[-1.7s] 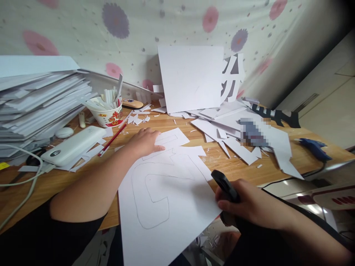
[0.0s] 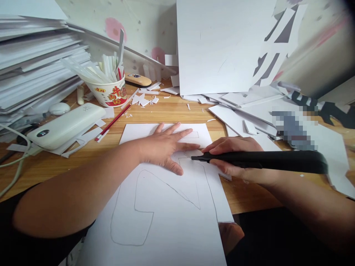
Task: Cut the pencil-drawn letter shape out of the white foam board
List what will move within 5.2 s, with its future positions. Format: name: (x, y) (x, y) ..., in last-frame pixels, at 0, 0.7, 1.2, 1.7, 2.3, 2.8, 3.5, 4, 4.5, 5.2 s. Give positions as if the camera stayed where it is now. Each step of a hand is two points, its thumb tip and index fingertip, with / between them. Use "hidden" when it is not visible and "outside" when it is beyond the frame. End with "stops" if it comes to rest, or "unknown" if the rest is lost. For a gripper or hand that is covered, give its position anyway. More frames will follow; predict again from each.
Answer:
white foam board with pencil-drawn letter: (164, 188) (164, 188) (164, 188) (164, 188) (164, 189) (161, 191) (184, 188) (184, 181) stops
black utility knife: (260, 160) (267, 168) (277, 174) (280, 175) (339, 148) (270, 218) (272, 125) (243, 140) (242, 140) (242, 144)
right hand: (212, 162)/(209, 156) (216, 165)/(215, 161) (222, 168)/(222, 166) (226, 172)/(224, 170) (294, 147)/(305, 147) (259, 214)/(251, 217) (241, 120)/(238, 126) (207, 142)/(207, 139) (207, 141)/(207, 138) (208, 145)/(207, 141)

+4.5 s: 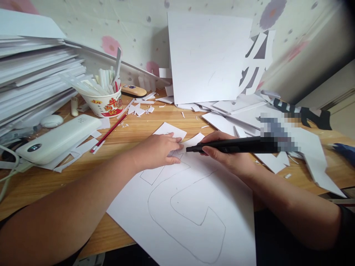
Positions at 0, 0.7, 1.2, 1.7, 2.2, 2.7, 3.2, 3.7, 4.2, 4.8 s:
black utility knife: (234, 146) (234, 150) (235, 157) (241, 161) (244, 163) (249, 165) (255, 168) (262, 170) (269, 174) (285, 182)
left hand: (178, 161)/(182, 150) (178, 163)/(183, 151) (177, 172)/(185, 149) stops
right hand: (203, 148)/(202, 145) (204, 151)/(203, 148) (207, 156)/(205, 151) (212, 159)/(209, 154) (215, 161)/(211, 155) (218, 163)/(215, 157) (223, 165)/(220, 159) (228, 168)/(225, 162) (233, 169)/(230, 164) (240, 175)/(238, 169)

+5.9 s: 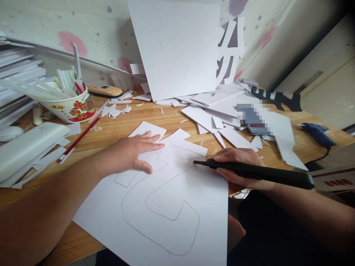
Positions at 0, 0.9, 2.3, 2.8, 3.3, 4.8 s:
white foam board with pencil-drawn letter: (156, 187) (156, 187) (162, 183) (168, 201) (176, 253) (183, 89)
black utility knife: (254, 172) (278, 186) (216, 132) stops
right hand: (220, 169)/(214, 164) (240, 178)/(235, 173) (231, 138)/(224, 130) (208, 175)/(207, 166) (231, 221)/(236, 214) (233, 132)/(225, 136)

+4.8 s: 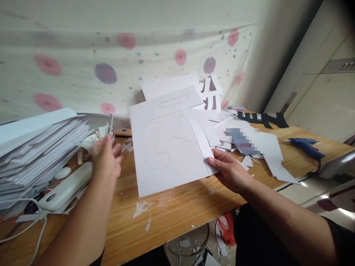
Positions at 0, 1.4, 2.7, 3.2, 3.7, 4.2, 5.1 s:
white foam board with pencil-drawn letter: (171, 140) (185, 143) (180, 145) (160, 200) (158, 199) (159, 195) (159, 195)
black utility knife: (213, 155) (213, 155) (213, 155) (213, 155) (213, 154) (199, 146) (184, 153)
left hand: (129, 137)/(133, 135) (159, 160)/(160, 151) (157, 158)/(157, 153) (148, 153)/(143, 147) (173, 186)/(173, 169) (174, 187)/(174, 179) (174, 188)/(170, 175)
right hand: (207, 159)/(207, 161) (227, 168)/(223, 160) (218, 165)/(216, 168) (200, 180)/(203, 182) (216, 158)/(210, 150) (185, 150)/(191, 149) (169, 154)/(175, 153)

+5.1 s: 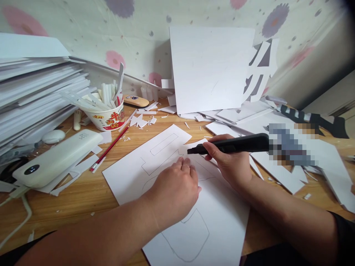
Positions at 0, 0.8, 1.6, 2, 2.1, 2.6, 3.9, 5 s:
white foam board with pencil-drawn letter: (180, 192) (180, 192) (180, 192) (181, 197) (180, 198) (180, 198) (180, 198) (179, 200)
black utility knife: (230, 146) (231, 151) (235, 163) (246, 183) (248, 185) (290, 212) hidden outside
left hand: (198, 187)/(192, 167) (199, 186)/(191, 166) (198, 188)/(192, 168) (203, 200)/(190, 168) (202, 200)/(190, 167) (201, 198)/(190, 168) (200, 195)/(194, 163) (174, 152)/(165, 136)
right hand: (203, 143)/(209, 143) (202, 148)/(206, 146) (211, 161)/(207, 156) (215, 176)/(212, 170) (217, 178)/(212, 172) (240, 195)/(234, 189) outside/(305, 256) (340, 237)/(326, 222)

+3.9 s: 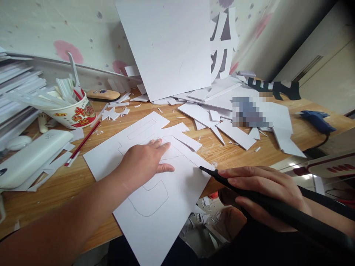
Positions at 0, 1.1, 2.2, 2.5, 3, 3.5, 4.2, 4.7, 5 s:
white foam board with pencil-drawn letter: (149, 171) (153, 175) (143, 190) (153, 183) (152, 207) (158, 197) (161, 172) (162, 175) (161, 193)
black utility knife: (275, 208) (299, 190) (212, 132) (212, 132) (212, 132) (212, 132) (215, 152) (246, 141) hidden
narrow white foam offcut strip: hidden hidden (215, 169) (204, 160) (216, 130) hidden hidden hidden hidden
left hand: (172, 168)/(167, 144) (145, 137)/(137, 125) (115, 114)/(106, 126) (113, 112)/(100, 126) (124, 116)/(111, 130) (122, 114)/(111, 130) (113, 112)/(102, 128) (111, 111)/(104, 127) (113, 110)/(110, 129)
right hand: (236, 195)/(229, 184) (254, 167)/(246, 160) (220, 170)/(210, 168) (206, 156)/(205, 161) (211, 130)/(204, 131) (224, 99)/(216, 98) (204, 143)/(210, 133) (237, 140)/(221, 133) (208, 149)/(202, 148)

